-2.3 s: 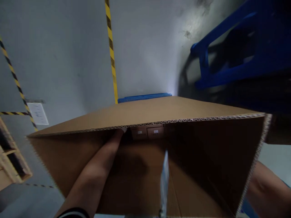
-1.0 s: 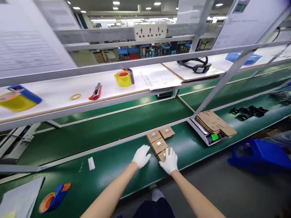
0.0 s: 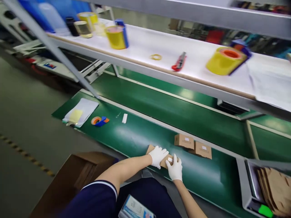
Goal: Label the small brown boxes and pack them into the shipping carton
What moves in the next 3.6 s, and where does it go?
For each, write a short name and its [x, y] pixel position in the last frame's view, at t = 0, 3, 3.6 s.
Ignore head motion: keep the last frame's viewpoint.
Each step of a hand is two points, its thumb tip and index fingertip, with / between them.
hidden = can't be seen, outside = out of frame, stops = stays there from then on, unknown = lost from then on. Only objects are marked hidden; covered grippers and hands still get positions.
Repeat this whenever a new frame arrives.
small brown box: [203, 150] [203, 150] [197, 147]
left hand: [162, 166]/[167, 154] [126, 156]/[127, 153] [185, 149]/[188, 136]
right hand: [169, 161]/[175, 156] [179, 145]/[184, 140] [200, 147]/[204, 146]

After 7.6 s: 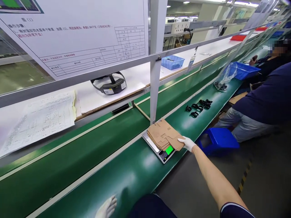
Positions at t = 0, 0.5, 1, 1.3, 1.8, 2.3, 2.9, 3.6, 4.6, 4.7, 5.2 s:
stack of flat cardboard box blanks: [165, 135] [113, 172] outside outside outside outside outside outside outside stops
right hand: [178, 139]/[177, 137] [128, 181]/[127, 174] outside outside outside outside outside outside outside outside outside

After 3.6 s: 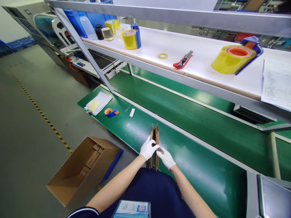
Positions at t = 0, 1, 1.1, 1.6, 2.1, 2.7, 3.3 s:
stack of flat cardboard box blanks: [155, 147] [145, 133] stops
white label sheet: [132, 113] [132, 113] [132, 113] [129, 114] [127, 135] [135, 140] [138, 145]
left hand: [158, 146]/[156, 146] [134, 122]/[134, 120] [133, 119]/[132, 117] [129, 114]/[129, 113] [123, 133]/[127, 133] [130, 137]/[131, 137] [138, 137]/[136, 136]
right hand: [156, 151]/[156, 146] [153, 151]/[153, 151] [153, 152]/[153, 152] [144, 153]/[146, 155] [129, 133]/[133, 131] [137, 137]/[137, 138] [146, 140]/[148, 132]

